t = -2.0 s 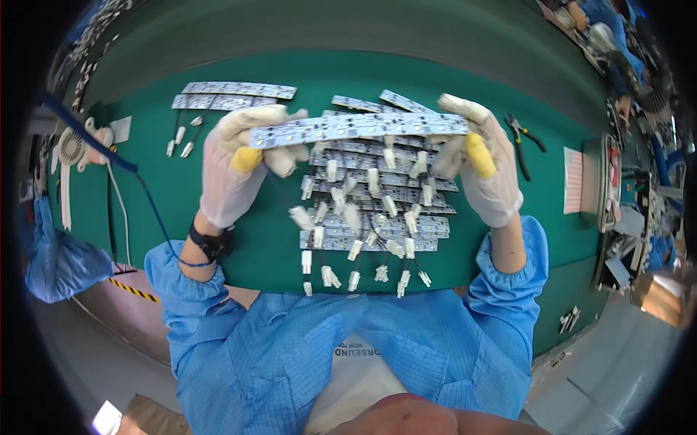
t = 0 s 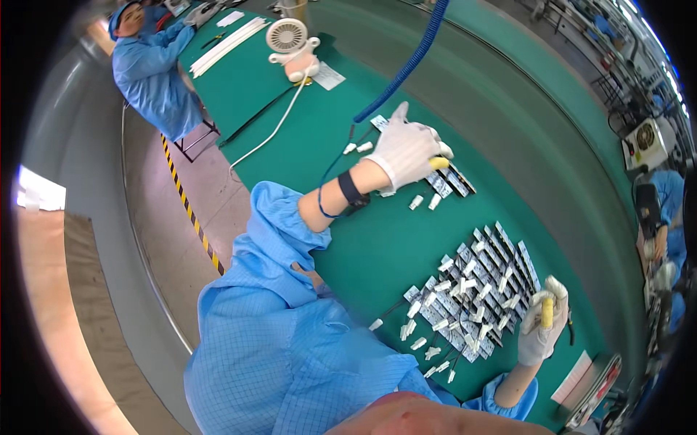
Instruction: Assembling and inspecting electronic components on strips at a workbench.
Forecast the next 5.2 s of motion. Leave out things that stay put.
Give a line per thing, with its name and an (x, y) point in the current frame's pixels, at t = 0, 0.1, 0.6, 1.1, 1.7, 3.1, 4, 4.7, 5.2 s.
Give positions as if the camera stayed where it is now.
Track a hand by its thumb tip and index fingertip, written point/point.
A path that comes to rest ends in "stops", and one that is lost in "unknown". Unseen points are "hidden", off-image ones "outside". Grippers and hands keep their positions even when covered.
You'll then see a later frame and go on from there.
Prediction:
LED circuit strip with white connectors: (419, 165) (419, 166) (398, 144) stops
left hand: (440, 160)/(442, 156) (441, 158)/(443, 150) (467, 158)/(467, 104) (470, 194)/(495, 165) (470, 198)/(495, 183) (454, 176)/(453, 165) (445, 179)/(451, 168) (445, 184)/(450, 166) (449, 182)/(454, 163)
right hand: (550, 316)/(550, 277) (548, 310)/(548, 274) (548, 307)/(548, 275) (550, 309)/(543, 276) (548, 311)/(539, 281) (541, 312)/(542, 278) (545, 315)/(538, 281) (540, 312)/(536, 278) (536, 294)/(534, 277)

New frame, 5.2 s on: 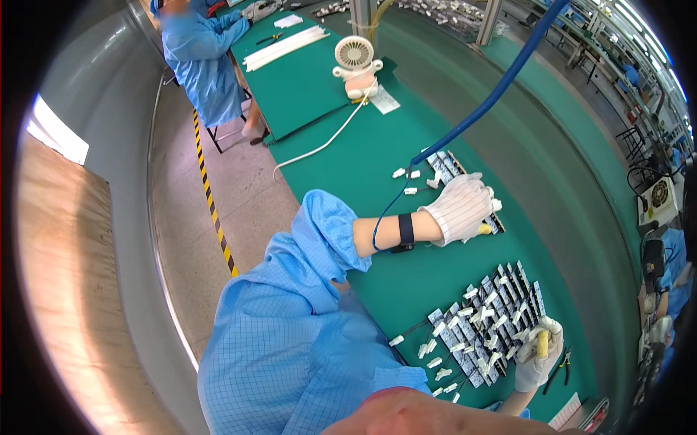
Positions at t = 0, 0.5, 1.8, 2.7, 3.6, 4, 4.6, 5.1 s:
LED circuit strip with white connectors: (540, 302) (540, 302) (540, 302) (540, 302) (523, 305) (541, 316) (543, 313) (540, 318)
left hand: (483, 223)/(490, 207) (480, 224)/(487, 210) (502, 246)/(515, 231) (486, 235)/(489, 225) (502, 295)/(518, 287) (516, 285)/(524, 255) (510, 299)/(529, 272) (498, 315)/(522, 289)
right hand: (543, 334)/(544, 319) (544, 346)/(543, 319) (568, 330)/(581, 317) (543, 326)/(549, 313) (521, 335)/(533, 324) (530, 339)/(544, 329) (555, 334)/(554, 318) (547, 343)/(551, 330)

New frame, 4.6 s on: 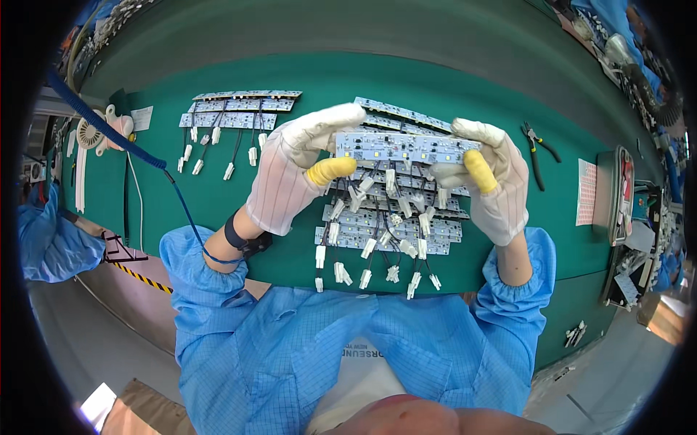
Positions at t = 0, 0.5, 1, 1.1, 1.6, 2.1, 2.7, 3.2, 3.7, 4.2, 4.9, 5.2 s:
LED circuit strip with white connectors: (407, 148) (405, 163) (402, 163) (402, 161) (403, 158) (406, 152) (405, 143) (404, 152) stops
left hand: (354, 164)/(353, 110) (358, 194)/(360, 138) (358, 190)/(360, 138) (354, 189)/(358, 133) (368, 179)/(370, 131) (377, 178)/(377, 128) (377, 164)/(375, 115) (379, 167)/(376, 123) (377, 168)/(376, 123) (378, 170)/(375, 126) (351, 167)/(352, 132) (353, 173)/(352, 126)
right hand: (476, 145)/(460, 122) (476, 162)/(471, 138) (475, 167)/(473, 140) (473, 166)/(470, 139) (482, 162)/(475, 133) (480, 152)/(475, 124) (484, 147)/(472, 117) (482, 152)/(468, 124) (475, 153)/(468, 124) (481, 148)/(469, 126) (480, 151)/(457, 138) (471, 155)/(457, 133)

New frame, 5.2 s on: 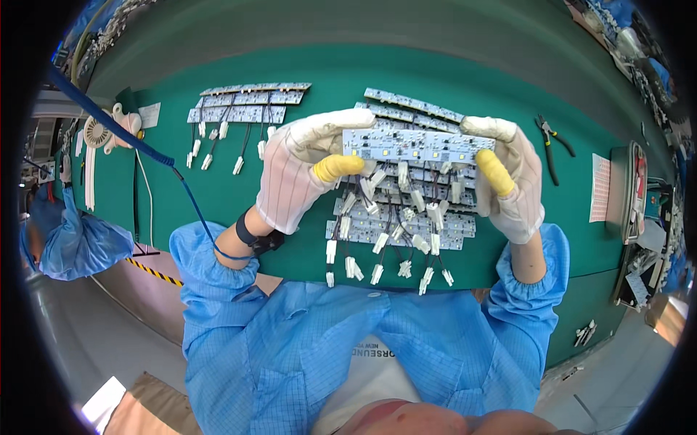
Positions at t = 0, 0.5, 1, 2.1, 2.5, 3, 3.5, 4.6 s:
left hand: (365, 166)/(363, 117) (368, 193)/(368, 132) (366, 191)/(369, 129) (342, 161)/(342, 115) (346, 162)/(345, 113) (359, 146)/(354, 101) (357, 143)/(359, 104) (352, 131)/(360, 114)
right hand: (485, 146)/(471, 124) (501, 169)/(481, 122) (490, 167)/(478, 134) (486, 177)/(471, 128) (498, 179)/(478, 124) (488, 164)/(473, 127) (484, 177)/(476, 129) (484, 152)/(464, 142)

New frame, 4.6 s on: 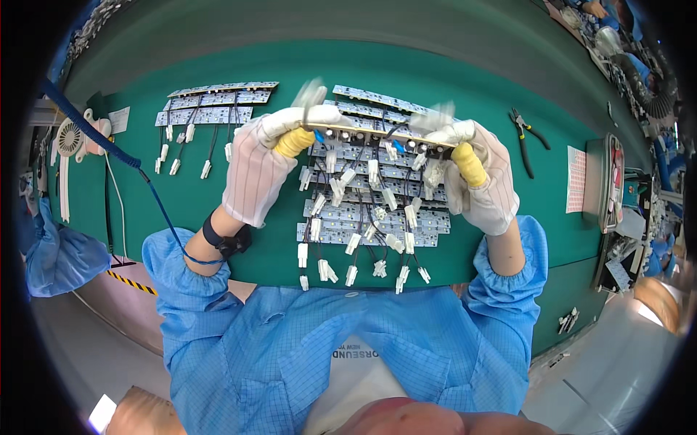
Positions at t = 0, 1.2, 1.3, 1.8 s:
left hand: (319, 128)/(327, 110) (318, 138)/(323, 135) (346, 157)/(348, 148) (343, 163)/(353, 151)
right hand: (456, 145)/(436, 135) (432, 151)/(424, 138) (406, 171)/(417, 141) (407, 172)/(410, 144)

